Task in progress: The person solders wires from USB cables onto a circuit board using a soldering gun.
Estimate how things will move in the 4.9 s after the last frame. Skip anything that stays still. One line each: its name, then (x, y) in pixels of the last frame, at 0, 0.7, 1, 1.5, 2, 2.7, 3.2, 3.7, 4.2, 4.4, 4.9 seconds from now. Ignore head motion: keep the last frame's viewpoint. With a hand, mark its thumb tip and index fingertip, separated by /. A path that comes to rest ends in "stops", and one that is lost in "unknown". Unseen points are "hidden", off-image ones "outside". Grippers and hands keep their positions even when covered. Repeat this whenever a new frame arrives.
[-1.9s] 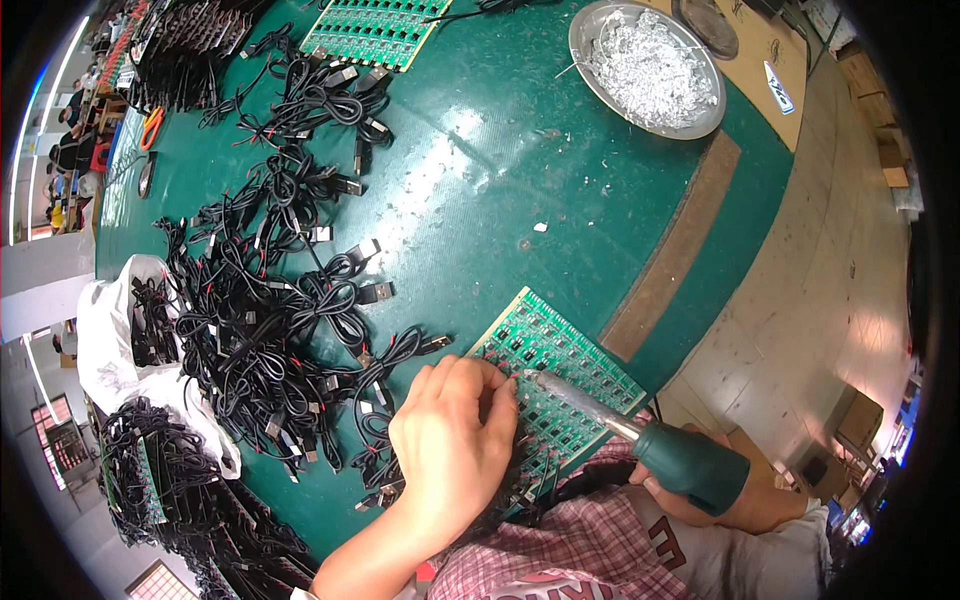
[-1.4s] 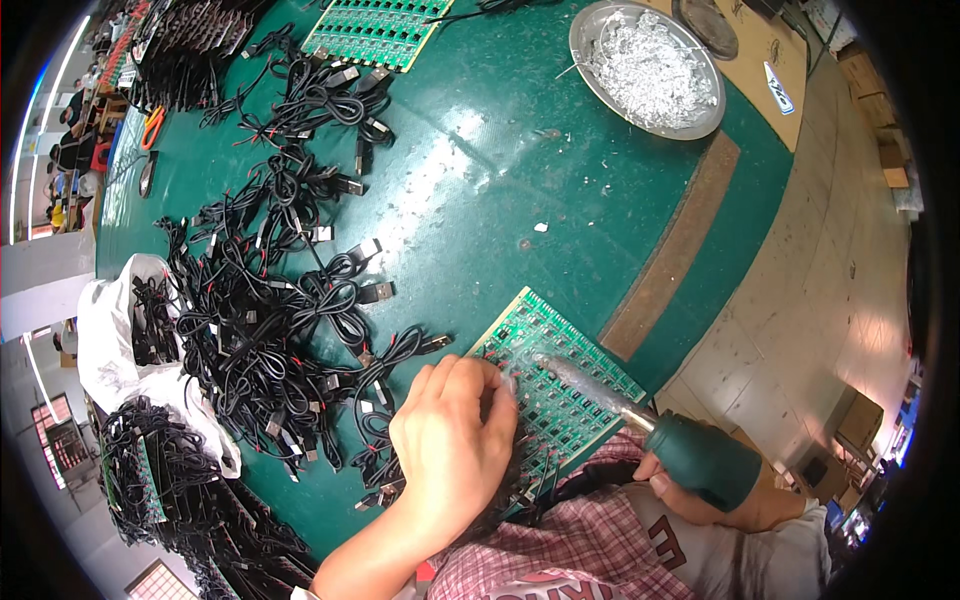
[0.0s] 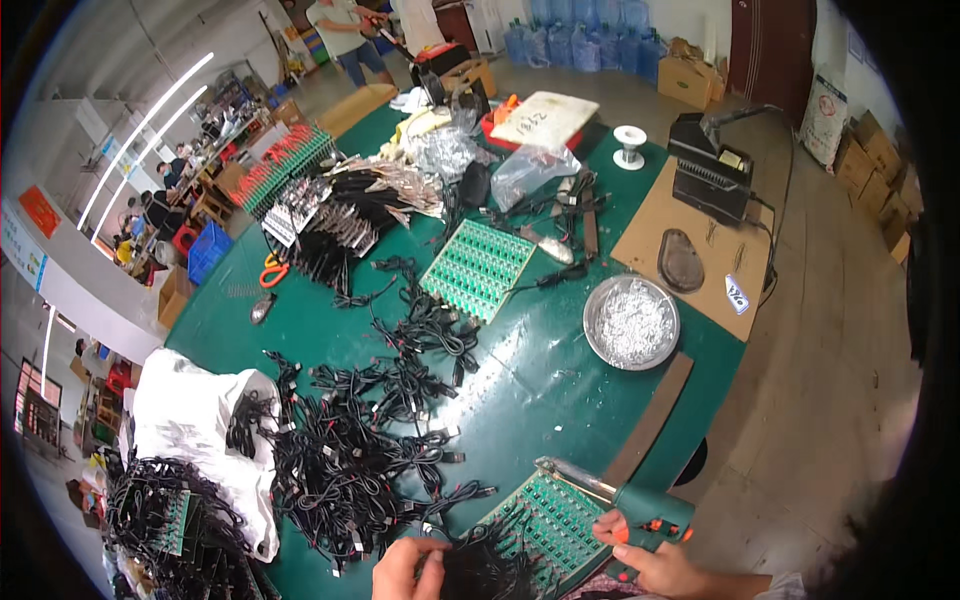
green soldering gun: (642, 510) (658, 500) (666, 507) (658, 507) (674, 501) (663, 517) (663, 567) (661, 572) (781, 418) (758, 423) (672, 574)
coiled black USB cable: (468, 567) (463, 554) (459, 548) (459, 548) hidden hidden hidden hidden hidden hidden hidden
coiled black USB cable: (458, 496) (458, 496) (458, 496) (401, 445) (512, 426) (540, 571) (544, 576) stops
left hand: (440, 555)/(438, 550) (450, 588)/(442, 572) (417, 552)/(414, 529) (408, 441)/(406, 438) (521, 436)/(502, 411) (535, 533)/(531, 531) (529, 524)/(521, 525) stops
right hand: (614, 552)/(609, 535) (627, 548)/(624, 519) (632, 554)/(630, 527) (625, 553)/(623, 527) (638, 548)/(637, 520) (632, 560)/(623, 538) (641, 595)/(627, 581) (645, 588)/(637, 584) (710, 441)/(718, 429) (703, 470)/(703, 445) outside/(635, 589)

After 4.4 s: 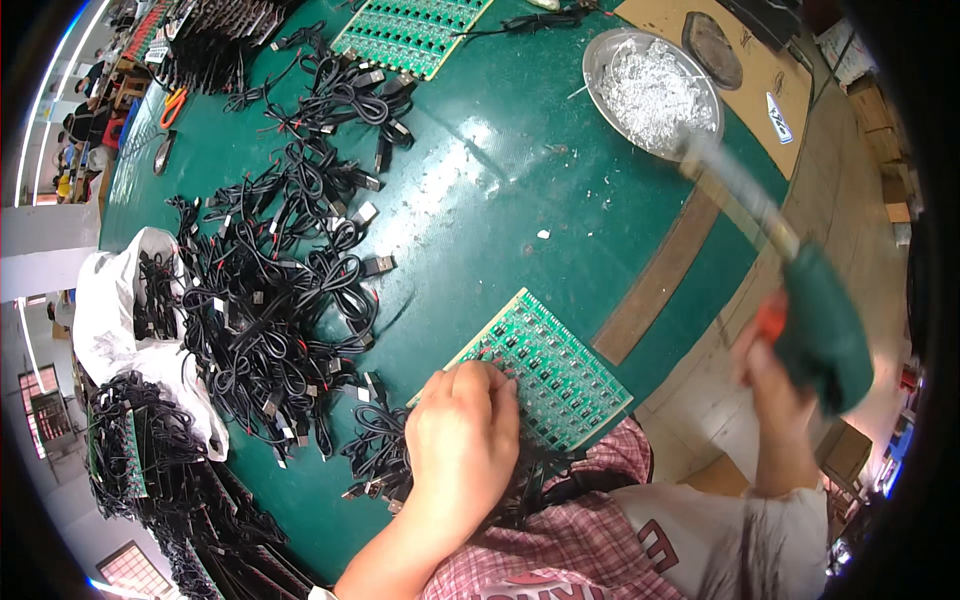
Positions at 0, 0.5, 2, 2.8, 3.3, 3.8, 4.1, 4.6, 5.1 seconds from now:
green soldering gun: (818, 312) (674, 469) (663, 473) (691, 353) (685, 360) (695, 363) (695, 361) (697, 348) (679, 446)
coiled black USB cable: (525, 468) (527, 473) hidden (515, 449) (432, 437) (433, 429) (433, 429) (433, 429) hidden
coiled black USB cable: hidden hidden (358, 315) (358, 315) (358, 315) (358, 315) (358, 310) (138, 432) (414, 421)
right hand: (744, 350)/(742, 311) (634, 504)/(631, 482) (635, 507)/(622, 476) (637, 421)/(639, 379) (635, 430)/(633, 384) (643, 429)/(641, 384) (643, 427)/(638, 381) (645, 422)/(641, 374) (638, 487)/(628, 469)

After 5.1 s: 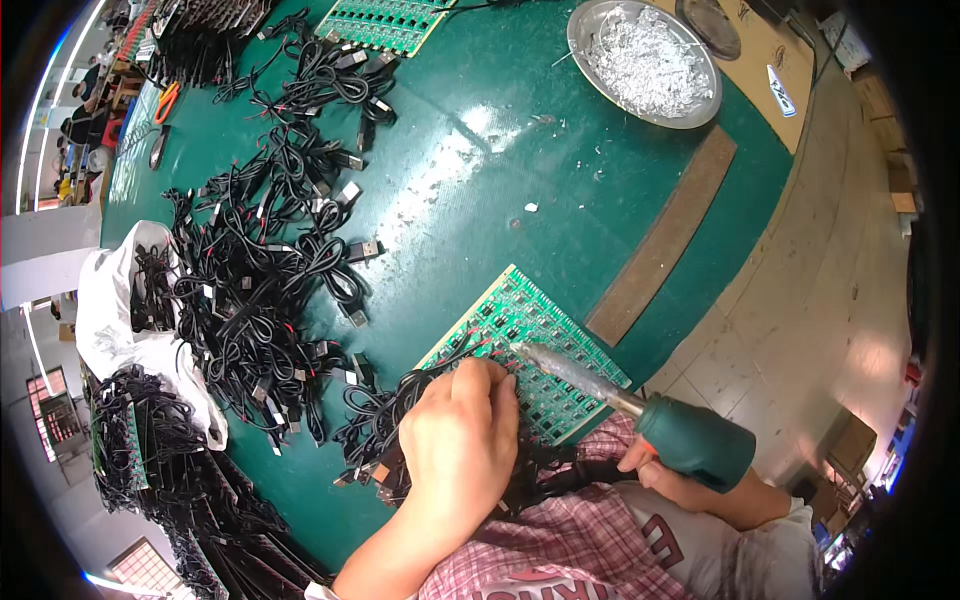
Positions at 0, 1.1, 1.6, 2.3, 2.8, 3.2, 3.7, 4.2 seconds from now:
green soldering gun: (678, 432) (677, 453) (672, 452) (677, 446) (680, 454) (678, 461) (692, 453) (799, 280)
left hand: (497, 383)/(487, 385) (500, 385)/(486, 386) (496, 374)/(485, 381) (492, 362)/(480, 374) (505, 378)/(491, 379) (509, 378)/(492, 380) (514, 378)/(494, 381) (513, 388)/(501, 377)
right hand: (636, 475)/(625, 456) (634, 484)/(631, 464) (637, 486)/(628, 471) (642, 488)/(630, 467) (638, 487)/(629, 472) (651, 480)/(643, 470) (641, 490)/(641, 457) (718, 328)/(719, 283)

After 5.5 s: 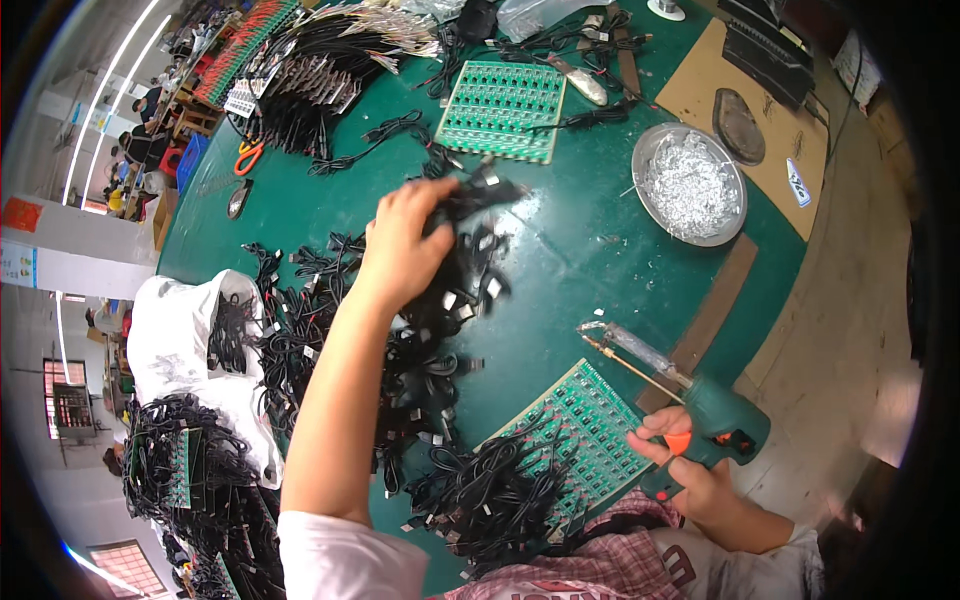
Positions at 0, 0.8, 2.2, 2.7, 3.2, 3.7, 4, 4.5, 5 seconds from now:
green soldering gun: (715, 411) (715, 413) (732, 428) (659, 461) (656, 443) (668, 448) (664, 448) (672, 449) (704, 513)
bunch of black USB cables: (458, 210) (476, 292) stops
coiled black USB cable: (393, 129) (384, 140) hidden (584, 533) (612, 540) (591, 539) (594, 537) (605, 527) (576, 535)
left hand: (445, 231)/(445, 181) (405, 173)/(408, 158) (392, 402)/(412, 383) (593, 505)/(585, 499) (606, 537)/(599, 535) (596, 516)/(585, 513) (603, 515)/(589, 512) (598, 493)/(582, 499) (569, 455)/(556, 461)
right hand: (672, 467)/(670, 424) (670, 469)/(672, 425) (691, 482)/(690, 443) (614, 507)/(629, 459) (628, 528)/(619, 498) (621, 512)/(624, 486) (617, 509)/(621, 486) (630, 499)/(631, 491) (667, 547)/(665, 521)

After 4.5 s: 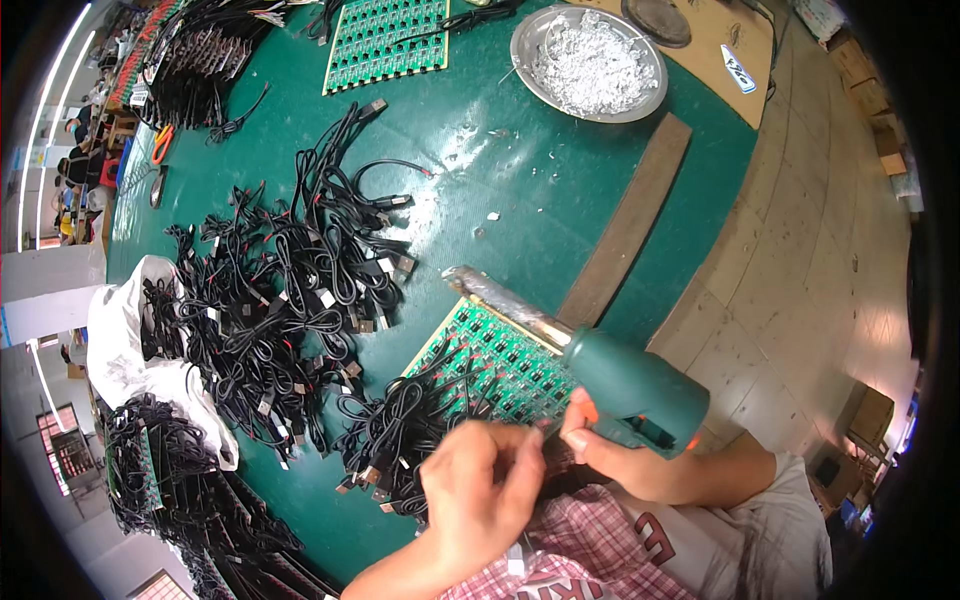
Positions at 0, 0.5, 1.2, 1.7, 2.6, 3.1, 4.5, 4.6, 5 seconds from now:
green soldering gun: (618, 378) (676, 450) (682, 451) (683, 455) (687, 457) (665, 337) (685, 348) (683, 368) (685, 434)
coiled black USB cable: (540, 480) (519, 491) (523, 486) (518, 489) (519, 482) (530, 484) (468, 476) hidden hidden
coiled black USB cable: (365, 199) (365, 199) (365, 199) (365, 199) (365, 199) (365, 199) (336, 546) (488, 469) (511, 441)
left hand: (535, 437)/(515, 445) (497, 393)/(485, 401) (499, 390)/(484, 400) (502, 396)/(488, 402) (505, 397)/(486, 403) (519, 445)/(503, 389) (296, 502)/(283, 481) (460, 462)/(459, 455) (503, 405)/(494, 403)
right hand: (574, 441)/(573, 432) (639, 491)/(631, 461) (637, 496)/(641, 452) (643, 495)/(640, 457) (640, 490)/(642, 460) (617, 416)/(610, 376) (644, 412)/(630, 379) (639, 431)/(627, 400) (650, 478)/(640, 459)

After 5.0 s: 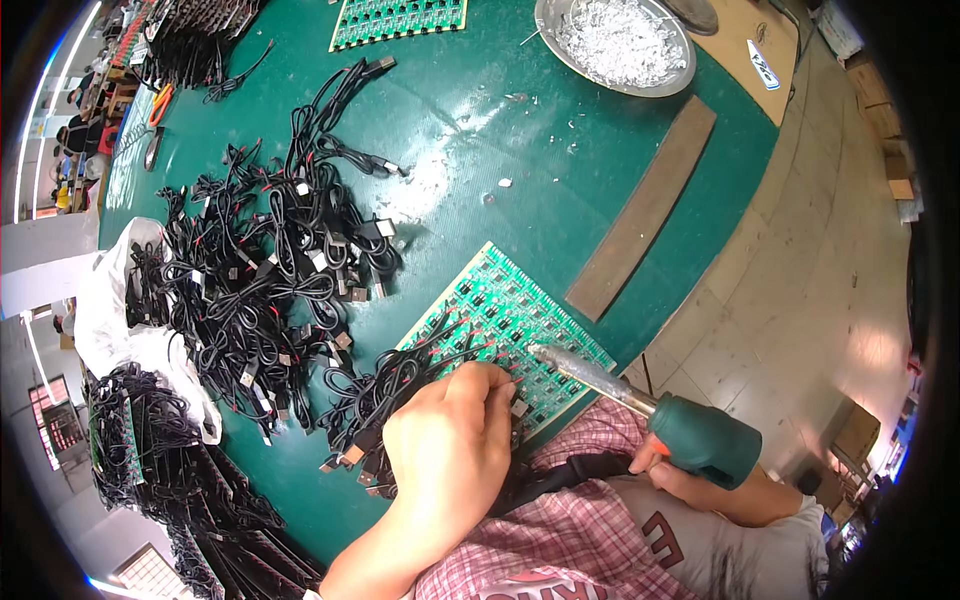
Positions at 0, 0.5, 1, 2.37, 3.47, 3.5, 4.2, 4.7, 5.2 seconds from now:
green soldering gun: (689, 430) (678, 451) (681, 452) (669, 449) (668, 447) (672, 447) (665, 443) (675, 442) (629, 422)
coiled black USB cable: (510, 427) (520, 427) (518, 425) (511, 435) (505, 436) (505, 436) (498, 438) (493, 441) (553, 464)
left hand: (503, 388)/(493, 386) (509, 382)/(496, 380) (509, 383)/(493, 380) (496, 371)/(485, 374) (491, 365)/(482, 368) (491, 364)/(482, 368) (493, 362)/(482, 370) (494, 372)/(482, 376) (540, 454)/(533, 449)
right hand: (650, 474)/(641, 454) (644, 487)/(637, 467) (641, 484)/(639, 467) (638, 488)/(629, 473) (635, 492)/(630, 479) (636, 491)/(631, 478) (632, 482)/(627, 474) (639, 485)/(635, 472) (579, 466)/(578, 417)

